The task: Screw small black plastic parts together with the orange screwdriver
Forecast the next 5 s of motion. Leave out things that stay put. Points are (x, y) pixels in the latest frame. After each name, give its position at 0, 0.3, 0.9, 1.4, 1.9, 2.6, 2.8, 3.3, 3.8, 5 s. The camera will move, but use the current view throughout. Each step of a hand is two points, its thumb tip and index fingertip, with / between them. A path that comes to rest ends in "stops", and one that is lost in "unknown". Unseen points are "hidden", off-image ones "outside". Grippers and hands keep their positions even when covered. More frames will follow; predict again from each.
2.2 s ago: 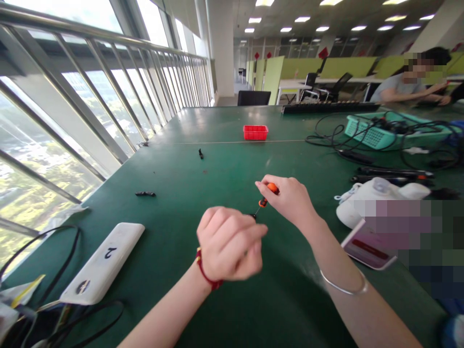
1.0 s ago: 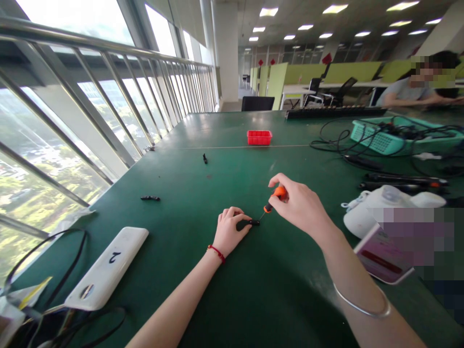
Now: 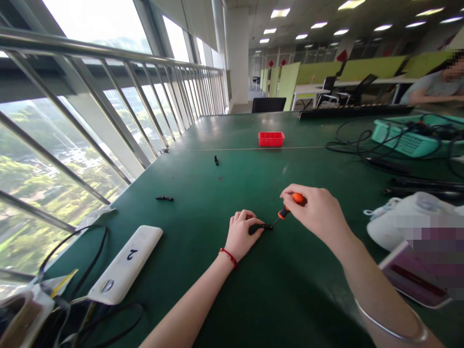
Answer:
right hand: (285, 197)/(287, 204) (284, 194)/(284, 206) (283, 196)/(288, 203) (283, 196)/(287, 201) (278, 202)/(281, 200) (278, 199)/(282, 210) (275, 201)/(279, 212) (274, 203)/(276, 212) (270, 200)/(275, 205) (269, 208)/(272, 200)

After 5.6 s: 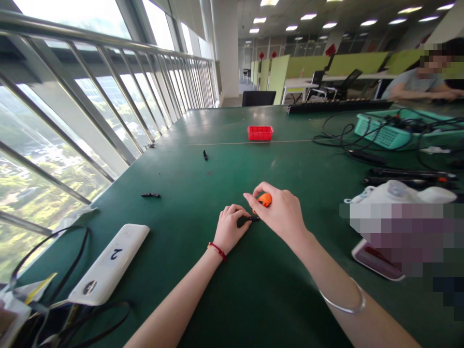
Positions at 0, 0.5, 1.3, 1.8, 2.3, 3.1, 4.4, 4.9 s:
orange screwdriver: (262, 203) (262, 201) (264, 201) (262, 199) (270, 193) (262, 210) (260, 215) (260, 215)
right hand: (248, 197)/(255, 197) (252, 197)/(259, 195) (252, 196)/(258, 196) (253, 200)/(255, 193) (260, 187)/(260, 197) (257, 219)/(256, 217) (256, 223)/(256, 220) (256, 223)/(256, 222)

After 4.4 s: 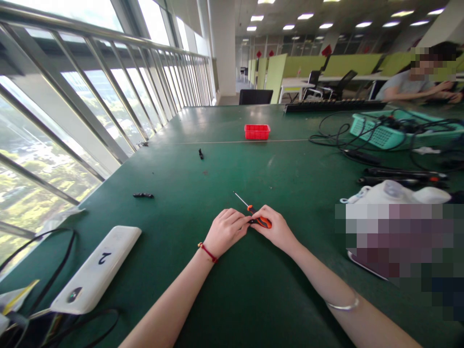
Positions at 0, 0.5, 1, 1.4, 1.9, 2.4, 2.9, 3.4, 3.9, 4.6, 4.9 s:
left hand: (248, 224)/(253, 219) (247, 223)/(250, 221) (245, 224)/(246, 225) (244, 226)/(245, 225) (246, 225)/(245, 225) (246, 224)/(248, 222) (248, 227)/(250, 224) (245, 226)/(249, 226) (245, 225)/(250, 225) (246, 226)/(249, 226) (248, 230)/(247, 228)

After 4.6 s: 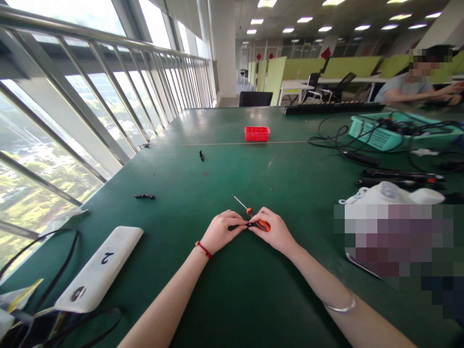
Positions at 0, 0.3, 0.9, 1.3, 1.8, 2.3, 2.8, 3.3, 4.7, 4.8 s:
orange screwdriver: (256, 218) (255, 219) (256, 219) (259, 214) (262, 210) (258, 214) (257, 215) (257, 216) stops
small black plastic part assembly: (244, 224) (244, 226) (244, 225) (247, 219) (254, 216) (248, 219) (247, 220) (248, 222) (245, 225) (245, 225)
left hand: (246, 227)/(249, 227) (248, 230)/(247, 229) (246, 229)/(248, 229) (241, 218)/(245, 214) (251, 227)/(257, 221) (247, 223)/(249, 222) (246, 225)/(249, 220) (247, 225)/(250, 223) (247, 229)/(246, 228) (246, 229)/(246, 229)
right hand: (251, 227)/(250, 226) (251, 229)/(249, 226) (251, 230)/(249, 226) (254, 222)/(252, 219) (257, 218)/(256, 217) (253, 222)/(251, 218) (253, 222)/(250, 220) (253, 223)/(250, 221) (253, 229)/(250, 226) (253, 228)/(250, 226)

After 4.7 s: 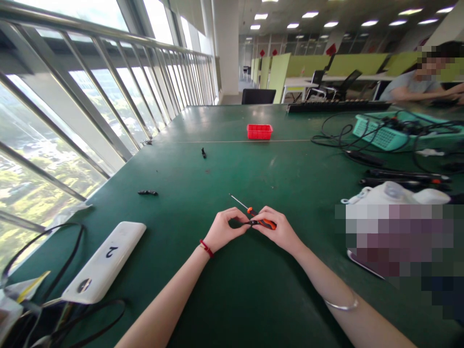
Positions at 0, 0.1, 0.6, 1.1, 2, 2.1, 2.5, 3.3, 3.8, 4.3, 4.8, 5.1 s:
orange screwdriver: (258, 217) (258, 217) (276, 205) (279, 210) (274, 204) (275, 204) (275, 207) (290, 212) (265, 224) (268, 227) (267, 229) (266, 233)
left hand: (249, 226)/(247, 226) (248, 226)/(248, 226) (247, 228)/(248, 227) (247, 229)/(249, 228) (247, 229)/(249, 228) (247, 229)/(249, 228) (247, 230)/(249, 228) (248, 229)/(249, 228) (251, 228)/(251, 228) (234, 232)/(236, 232) (238, 230)/(240, 234) (240, 230)/(243, 231)
right hand: (255, 227)/(252, 224) (254, 226)/(251, 223) (271, 210)/(269, 205) (273, 206)/(275, 213) (269, 211)/(273, 195) (267, 209)/(272, 201) (268, 212)/(271, 198) (277, 207)/(276, 215) (257, 229)/(255, 225) (261, 231)/(257, 227) (261, 232)/(257, 229) (259, 234)/(255, 231)

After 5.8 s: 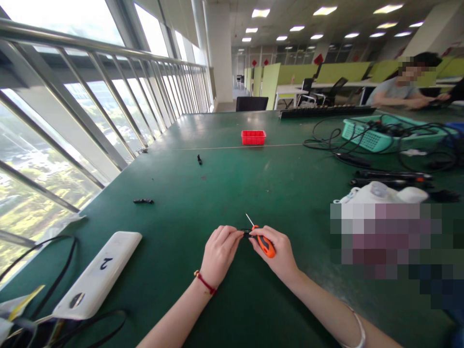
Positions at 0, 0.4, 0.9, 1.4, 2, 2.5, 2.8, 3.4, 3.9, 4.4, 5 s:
orange screwdriver: (262, 239) (262, 237) (272, 225) (268, 227) (272, 226) (272, 225) (272, 225) (272, 225) (271, 225) (271, 225) (277, 223)
small black plastic part assembly: (246, 233) (246, 233) (246, 232) (244, 230) (246, 234) (185, 228) (165, 237) (160, 237) (160, 237) (162, 237) (234, 226)
left hand: (241, 237)/(244, 235) (241, 238)/(245, 234) (242, 237)/(243, 222) (245, 234)/(247, 226) (245, 239)/(248, 239) (188, 235)/(186, 235) (164, 244)/(162, 243) (161, 241)/(156, 242) (159, 240)/(156, 242) (160, 241)/(153, 236) (234, 229)/(235, 229)
right hand: (254, 240)/(250, 238) (253, 240)/(250, 237) (263, 228)/(261, 226) (260, 231)/(257, 228) (265, 228)/(261, 226) (267, 227)/(262, 226) (267, 227)/(262, 226) (266, 227)/(261, 227) (267, 227)/(262, 227) (266, 228)/(261, 228) (272, 225)/(278, 221)

